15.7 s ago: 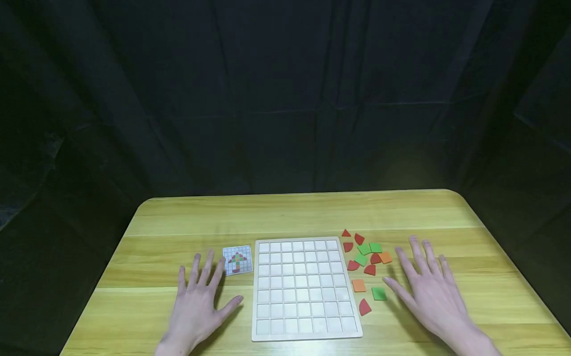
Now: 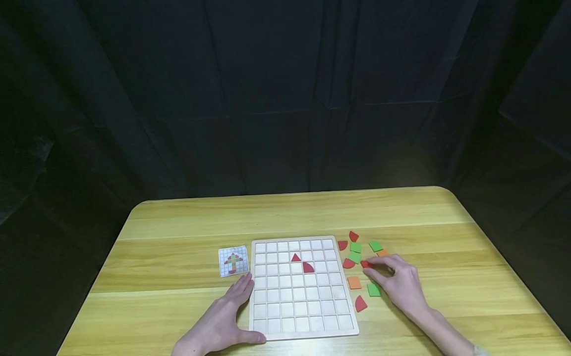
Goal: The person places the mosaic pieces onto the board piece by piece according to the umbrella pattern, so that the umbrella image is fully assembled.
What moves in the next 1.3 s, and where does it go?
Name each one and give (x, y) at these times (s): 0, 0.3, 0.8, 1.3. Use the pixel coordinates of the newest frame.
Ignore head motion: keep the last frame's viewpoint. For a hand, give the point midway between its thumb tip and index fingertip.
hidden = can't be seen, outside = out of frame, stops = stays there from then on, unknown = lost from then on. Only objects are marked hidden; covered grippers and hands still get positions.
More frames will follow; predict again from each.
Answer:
red quarter-circle tile: (366, 264) (362, 266) (345, 273) (329, 279)
right hand: (378, 262) (374, 264) (357, 271) (341, 276)

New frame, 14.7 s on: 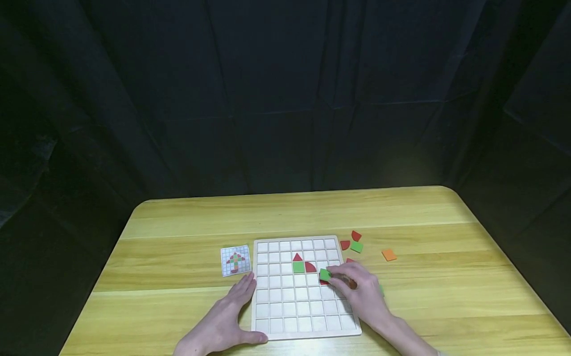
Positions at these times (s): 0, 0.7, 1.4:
green square tile: (325, 275) (316, 278) (311, 277)
right hand: (342, 271) (332, 274) (329, 274)

